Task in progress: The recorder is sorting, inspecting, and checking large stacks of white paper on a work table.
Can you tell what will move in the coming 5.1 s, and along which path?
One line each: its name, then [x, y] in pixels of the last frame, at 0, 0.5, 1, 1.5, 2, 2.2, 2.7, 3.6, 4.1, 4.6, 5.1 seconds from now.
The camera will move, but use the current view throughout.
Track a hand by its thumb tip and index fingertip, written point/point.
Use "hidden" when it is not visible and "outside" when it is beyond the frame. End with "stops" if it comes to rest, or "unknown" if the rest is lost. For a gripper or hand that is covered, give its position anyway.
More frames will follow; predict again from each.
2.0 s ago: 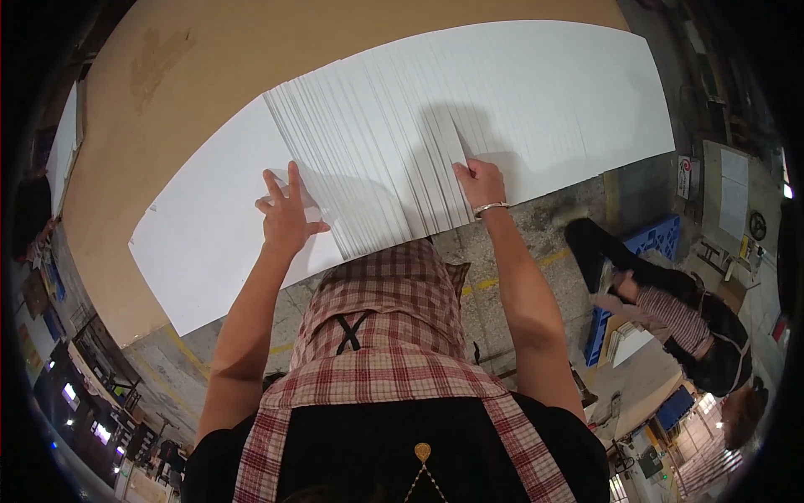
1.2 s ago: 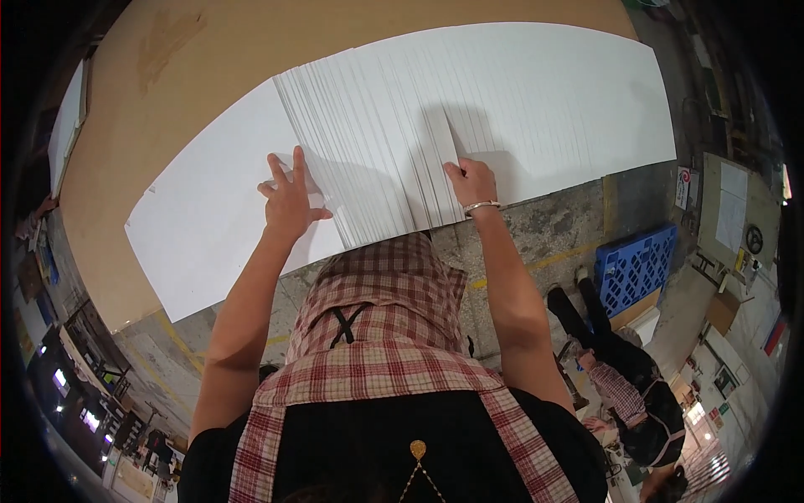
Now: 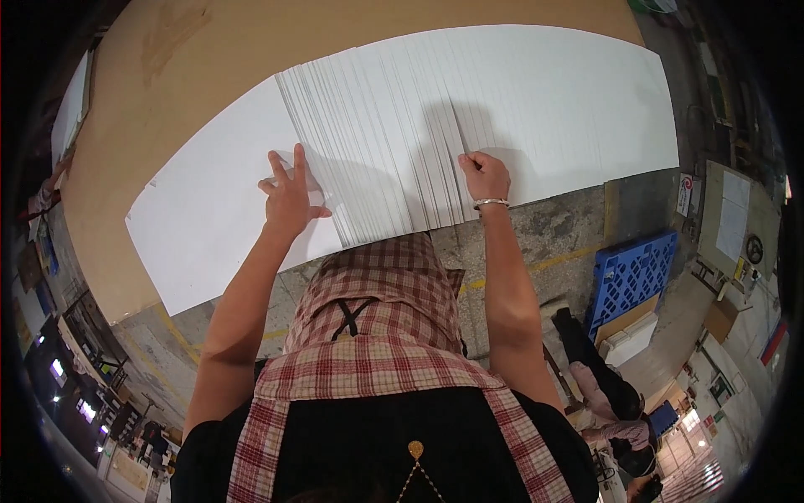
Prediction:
right hand: [460, 156]/[464, 163] [464, 161]/[474, 159] [464, 161]/[468, 168] [462, 162]/[470, 166] [465, 159]/[481, 171] [461, 159]/[479, 173] [451, 170]/[465, 162] [442, 169]/[455, 177] [440, 164]/[451, 161] [432, 168]/[443, 177] [424, 171]/[436, 174]

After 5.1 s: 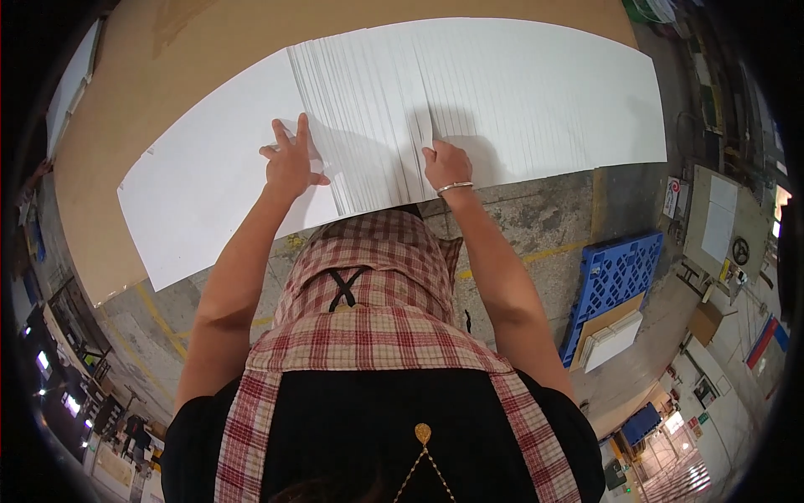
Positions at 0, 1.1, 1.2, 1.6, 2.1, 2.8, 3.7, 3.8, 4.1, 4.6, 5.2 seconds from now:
fanned stack of large white paper sheets: [394, 116] [387, 117] [388, 117] [384, 119] [382, 119] [377, 118] stops
right hand: [423, 151]/[435, 156] [432, 143]/[449, 153] [435, 138]/[453, 149] [438, 144]/[452, 155] [423, 144]/[439, 138] [413, 151]/[427, 140] [416, 151]/[429, 139] [416, 151]/[428, 141] [420, 155]/[435, 163] [411, 151]/[431, 147] [424, 147]/[433, 160]

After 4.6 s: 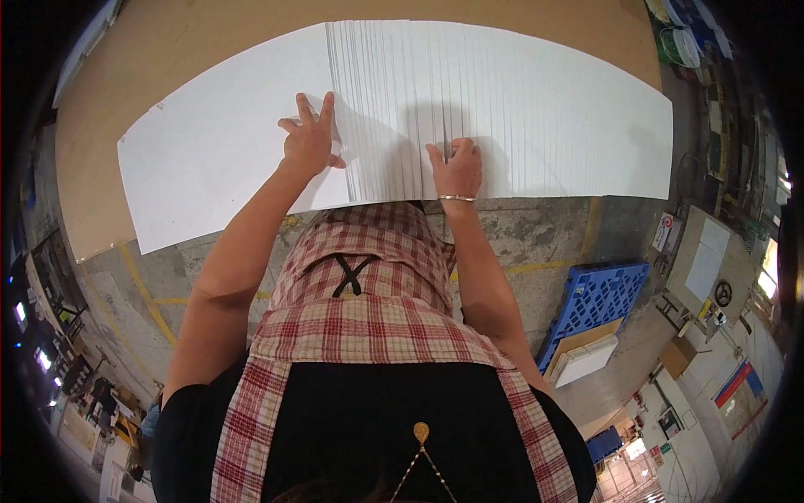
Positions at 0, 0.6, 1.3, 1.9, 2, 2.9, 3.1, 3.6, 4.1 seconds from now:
fanned stack of large white paper sheets: [398, 111] [396, 112] [395, 112] [370, 115] [370, 114] [384, 111] stops
left hand: [332, 167]/[329, 95] [332, 167]/[325, 96] [339, 166]/[333, 94] [357, 164]/[341, 94] [357, 163]/[340, 94] [345, 165]/[337, 93] [345, 165]/[336, 95] [334, 163]/[326, 95] [285, 180]/[275, 115]
right hand: [429, 148]/[449, 148] [441, 146]/[447, 160] [431, 156]/[440, 148] [433, 168]/[448, 146] [433, 168]/[448, 145] [429, 157]/[442, 167] [428, 160]/[439, 167] [425, 158]/[438, 156] [423, 158]/[435, 155]

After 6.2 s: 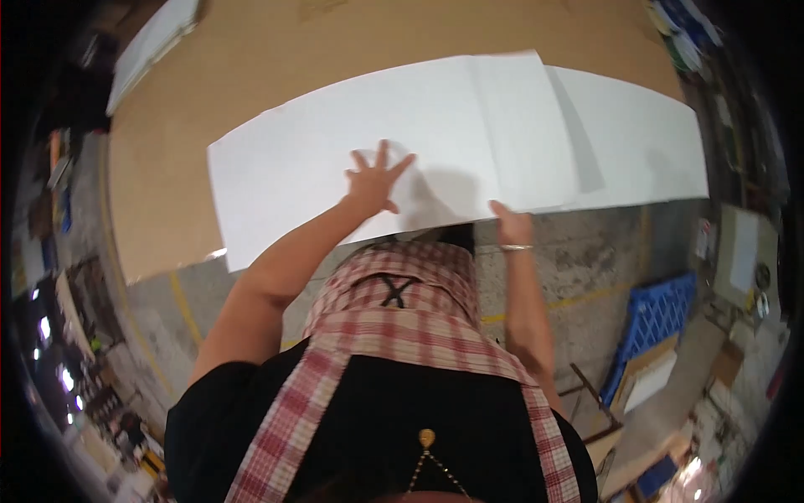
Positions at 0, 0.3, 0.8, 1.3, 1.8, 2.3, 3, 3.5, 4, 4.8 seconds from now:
fanned stack of large white paper sheets: [459, 141] [460, 141] [443, 138] [475, 129] [493, 133] [486, 133] [503, 130] [507, 125] [523, 125] [559, 128]
left hand: [398, 208]/[422, 154] [401, 210]/[422, 154] [395, 210]/[409, 152] [384, 196]/[404, 142] [384, 199]/[406, 146] [383, 196]/[404, 142] [379, 193]/[403, 140] [375, 193]/[399, 140] [357, 200]/[382, 143] [413, 190]/[399, 132]
right hand: [496, 210]/[501, 204] [504, 197]/[515, 176] [509, 191]/[513, 186] [475, 179]/[499, 155] [474, 181]/[492, 156] [486, 178]/[505, 152] [522, 183]/[529, 178] [543, 184]/[530, 187] [589, 202]/[587, 207] [598, 170]/[602, 180]

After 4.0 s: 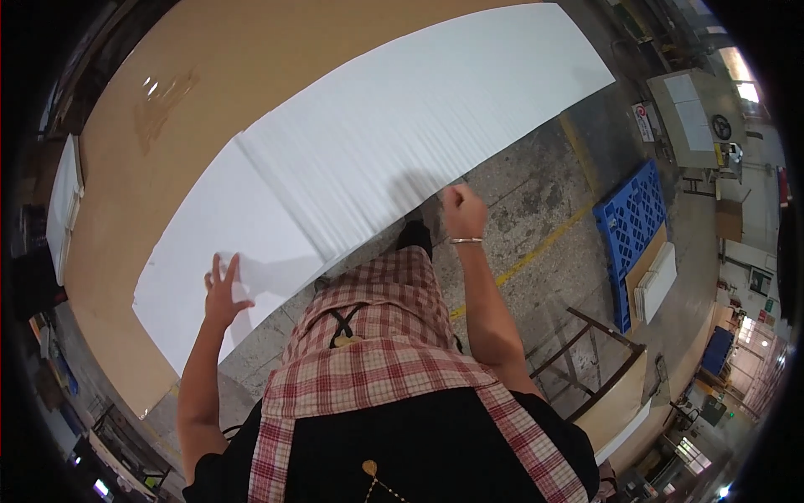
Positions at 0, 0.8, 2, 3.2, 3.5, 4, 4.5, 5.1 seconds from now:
fanned stack of large white paper sheets: [345, 157] [382, 135] [394, 117] [399, 114] [397, 116] [398, 114] [410, 115] [386, 133]
left hand: [243, 311]/[231, 258] [275, 281]/[239, 240] [251, 283]/[216, 245] stops
right hand: [440, 192]/[444, 197] [438, 150]/[450, 157] [435, 131]/[446, 110] [449, 109]/[467, 118] [450, 111]/[462, 117] [448, 106]/[461, 96] [449, 104]/[457, 113] [477, 85]/[496, 74]

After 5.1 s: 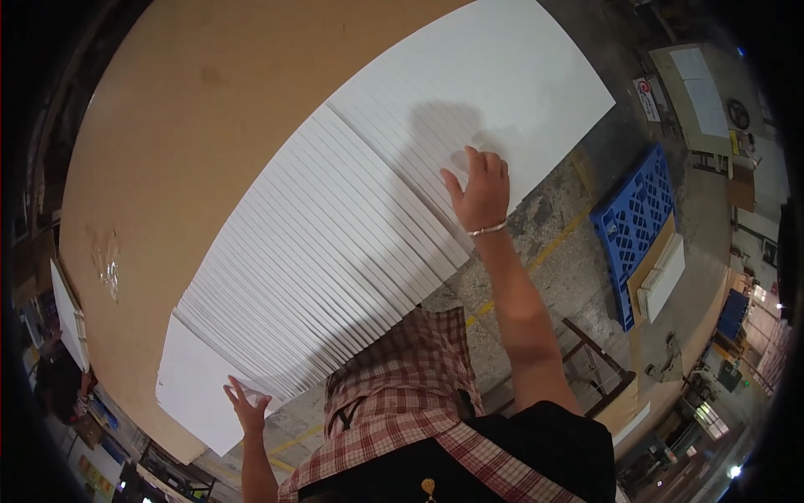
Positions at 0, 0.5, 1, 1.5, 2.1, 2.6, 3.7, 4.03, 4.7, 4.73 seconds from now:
fanned stack of large white paper sheets: [354, 204] [363, 205] [361, 208] [371, 189] [395, 186] [383, 196] [328, 252] [325, 254] [277, 307] [275, 308]
left hand: [270, 401]/[229, 377] [272, 400]/[230, 378] [273, 399]/[232, 379] [266, 403]/[227, 377] [287, 145]/[274, 133] [280, 140]/[274, 136] [235, 182]/[232, 193] [243, 186]/[239, 191] [244, 411]/[209, 385] [248, 412]/[212, 385]
right hand: [440, 177]/[462, 154] [455, 165]/[477, 163] [458, 167]/[475, 171] [446, 180]/[465, 152] [487, 236]/[461, 222] [492, 232]/[465, 216] [433, 293]/[416, 276] [427, 295]/[412, 276] [332, 323]/[331, 310] [333, 321]/[331, 308]

